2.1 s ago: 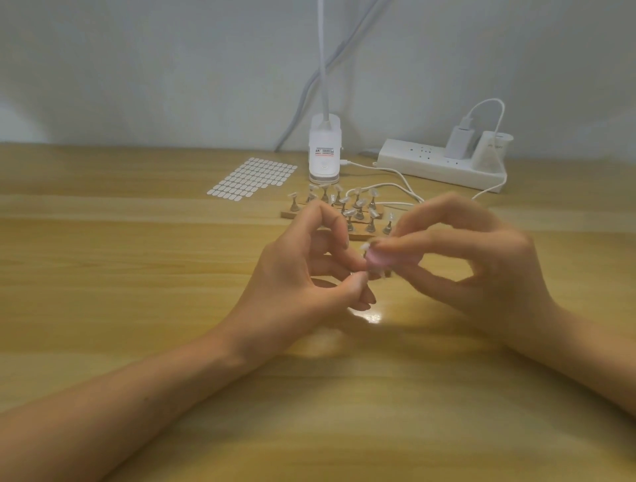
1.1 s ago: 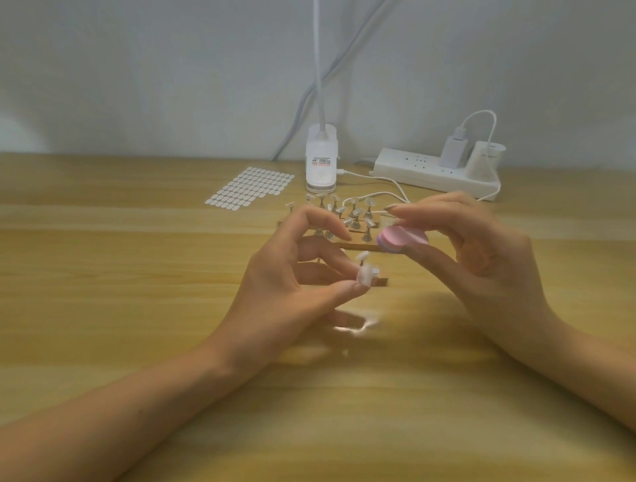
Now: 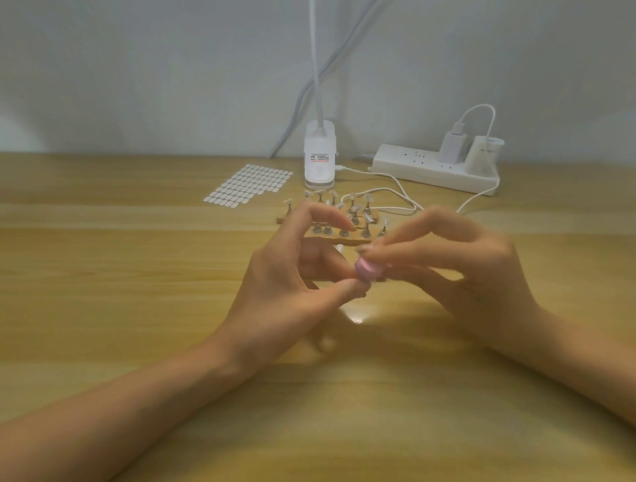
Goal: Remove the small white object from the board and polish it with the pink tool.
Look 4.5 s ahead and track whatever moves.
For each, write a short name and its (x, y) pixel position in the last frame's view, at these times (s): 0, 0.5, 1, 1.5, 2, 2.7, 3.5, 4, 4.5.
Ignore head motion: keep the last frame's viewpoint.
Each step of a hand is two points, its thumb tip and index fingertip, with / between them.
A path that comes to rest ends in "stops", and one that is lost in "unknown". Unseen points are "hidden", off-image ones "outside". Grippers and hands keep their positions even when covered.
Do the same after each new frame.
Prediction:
pink oval nail buffer: (370, 268) (374, 259) (372, 268) (362, 289) (355, 299) (360, 288) (376, 258) (367, 273) (358, 293)
left hand: (378, 280)/(354, 227) (378, 281)/(353, 228) (376, 281)/(355, 225) (379, 276)/(353, 225) (381, 277)/(349, 235) (380, 276)/(339, 237) (380, 275)/(341, 239) (383, 276)/(346, 238) (383, 275)/(346, 237)
right hand: (379, 266)/(369, 246) (382, 265)/(370, 242) (383, 268)/(367, 248) (374, 275)/(361, 252) (372, 282)/(359, 258) (374, 272)/(363, 251) (384, 258)/(371, 235) (378, 266)/(364, 246) (375, 274)/(362, 253)

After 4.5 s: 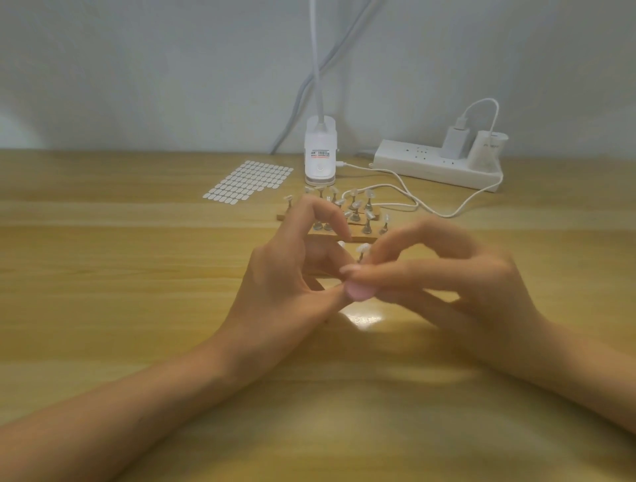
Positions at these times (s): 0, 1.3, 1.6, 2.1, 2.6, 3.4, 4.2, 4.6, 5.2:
pink oval nail buffer: (360, 290) (370, 276) (383, 252) (399, 244) (397, 237) (400, 239) (401, 237) (377, 281) (389, 248)
left hand: (385, 272)/(347, 233) (374, 272)/(352, 222) (371, 273)/(345, 226) (374, 277)/(350, 232) (382, 277)/(356, 234) (377, 288)/(347, 239) (373, 284)/(337, 248) (382, 283)/(338, 247) (378, 276)/(336, 248)
right hand: (377, 271)/(363, 249) (385, 265)/(371, 245) (387, 257)/(377, 235) (392, 249)/(384, 229) (389, 244)/(385, 215) (395, 244)/(391, 228) (399, 237)/(394, 224) (382, 265)/(370, 248) (390, 252)/(381, 229)

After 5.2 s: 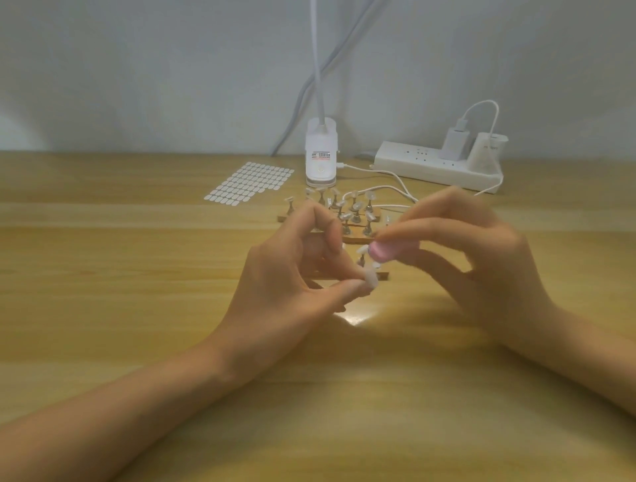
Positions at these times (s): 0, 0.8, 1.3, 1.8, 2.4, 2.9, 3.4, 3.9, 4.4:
pink oval nail buffer: (390, 249) (388, 251) (383, 256) (383, 256) (399, 239) (391, 254) (378, 271) (394, 245) (382, 267)
wide white nail tip on metal stand: (371, 277) (372, 282) (369, 278) (369, 276) (369, 264) (371, 266) (371, 268) (372, 269) (364, 280)
left hand: (379, 278)/(337, 250) (381, 283)/(339, 251) (385, 286)/(339, 251) (378, 287)/(336, 253) (368, 272)/(343, 226) (367, 271)/(341, 224) (377, 271)/(338, 232) (370, 275)/(339, 236) (385, 277)/(341, 236)
right hand: (391, 254)/(382, 231) (390, 255)/(376, 237) (385, 257)/(376, 240) (384, 258)/(373, 242) (402, 241)/(393, 222) (392, 255)/(383, 236) (383, 268)/(369, 245) (392, 251)/(387, 227) (382, 267)/(376, 246)

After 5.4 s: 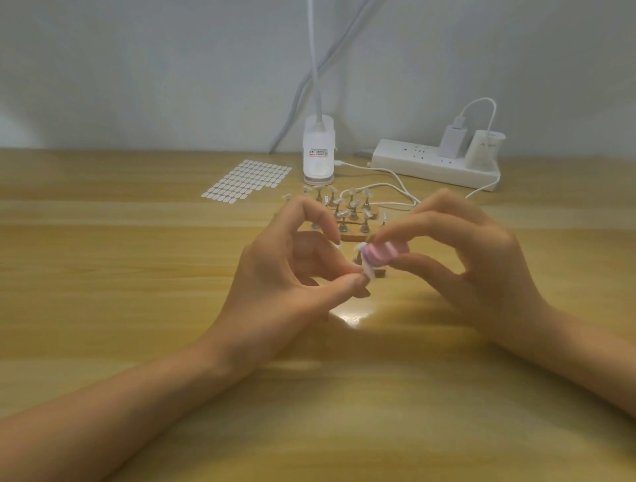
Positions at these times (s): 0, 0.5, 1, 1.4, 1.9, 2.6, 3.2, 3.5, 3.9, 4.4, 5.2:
pink oval nail buffer: (385, 252) (380, 261) (375, 274) (383, 251) (417, 205) (424, 198) (419, 203) (418, 204) (415, 206) (396, 226) (396, 236)
wide white nail tip on metal stand: (368, 269) (372, 281) (370, 278) (369, 276) (356, 238) (389, 251) (375, 245) (374, 246) stops
wooden holder board with five nail stands: hidden hidden hidden hidden (370, 269) (370, 269) (370, 269) (370, 269) (370, 269) (341, 266) (328, 262)
left hand: (378, 277)/(337, 239) (381, 280)/(342, 241) (380, 280)/(339, 245) (382, 281)/(334, 251) (367, 236)/(349, 191) (383, 252)/(407, 195) (379, 253)/(391, 198) (363, 261)/(378, 206) (372, 246)/(377, 194) (332, 282)/(352, 197) (299, 273)/(306, 210)
right hand: (382, 255)/(376, 236) (377, 267)/(371, 246) (375, 269)/(368, 253) (382, 257)/(378, 240) (414, 205)/(413, 195) (430, 196)/(422, 185) (426, 201)/(415, 192) (423, 200)/(410, 190) (423, 201)/(407, 191) (397, 228)/(380, 222) (402, 234)/(381, 233)

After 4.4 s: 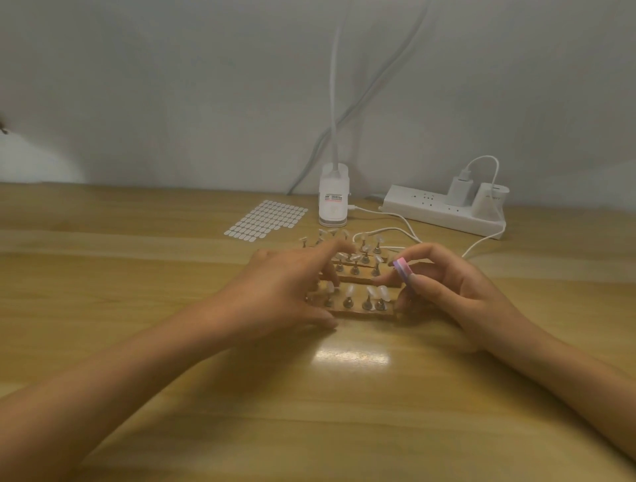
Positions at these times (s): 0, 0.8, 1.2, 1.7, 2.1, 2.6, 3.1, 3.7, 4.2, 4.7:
pink oval nail buffer: (405, 273) (400, 285) (402, 282) (404, 282) (402, 284) (402, 283) (374, 285) (371, 304) (371, 309) (372, 316)
narrow white nail tip on metal stand: (329, 295) (329, 295) (329, 295) (335, 293) (330, 295) (333, 301) (342, 301) (350, 319) (350, 325) (348, 326)
wooden holder board with five nail stands: (353, 310) (335, 305) (337, 309) (312, 316) stops
left hand: (344, 324)/(364, 244) (313, 314)/(322, 256) (316, 317)/(323, 262) (341, 301)/(342, 253) (343, 303)/(339, 260) (347, 300)/(349, 249) (367, 308)/(347, 234) (376, 321)/(347, 269) (376, 322)/(340, 274) (371, 319)/(336, 282)
right hand: (407, 276)/(391, 269) (411, 284)/(392, 281) (410, 277)/(394, 279) (414, 280)/(395, 278) (411, 284)/(393, 281) (405, 279)/(393, 278) (381, 289)/(375, 270) (371, 309)/(364, 285) (372, 314)/(365, 290) (374, 315)/(369, 287)

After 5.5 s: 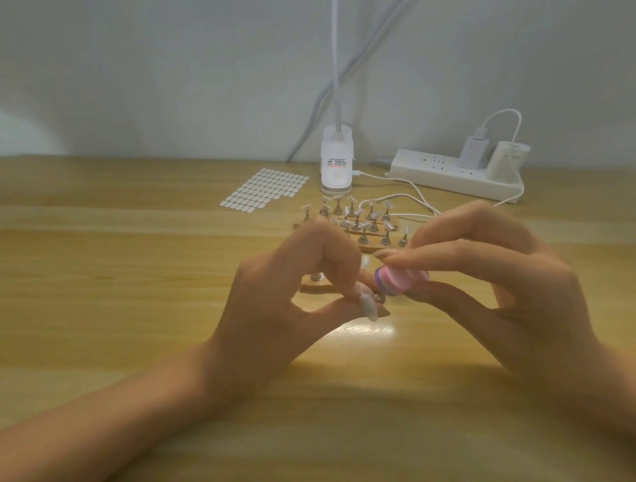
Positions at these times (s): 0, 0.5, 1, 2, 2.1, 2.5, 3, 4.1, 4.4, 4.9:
pink oval nail buffer: (399, 279) (387, 297) (401, 288) (448, 261) (457, 264) stops
narrow white nail tip on metal stand: (368, 305) (370, 309) (370, 301) (343, 266) (342, 266) (349, 276) stops
wooden holder board with five nail stands: (320, 286) (320, 286) (320, 286) (320, 286) (320, 286) (320, 286) (320, 286) (366, 288) (376, 268) (374, 289)
white nail tip on metal stand: (386, 269) (386, 269) (386, 269) (386, 269) (386, 269) (386, 269) (395, 273) (401, 278) stops
left hand: (384, 295)/(344, 267) (387, 292)/(343, 265) (395, 295)/(354, 260) (356, 274)/(352, 232) (352, 276)/(349, 230) (324, 279)/(324, 231) (331, 284)/(329, 237) (334, 299)/(342, 239) (342, 305)/(348, 224) (343, 296)/(345, 233)
right hand: (405, 280)/(395, 243) (391, 290)/(383, 259) (396, 283)/(390, 259) (429, 268)/(415, 249) (417, 277)/(396, 238) (394, 282)/(379, 225) (389, 276)/(373, 219) (405, 294)/(382, 245) (423, 280)/(403, 212) (426, 299)/(405, 234)

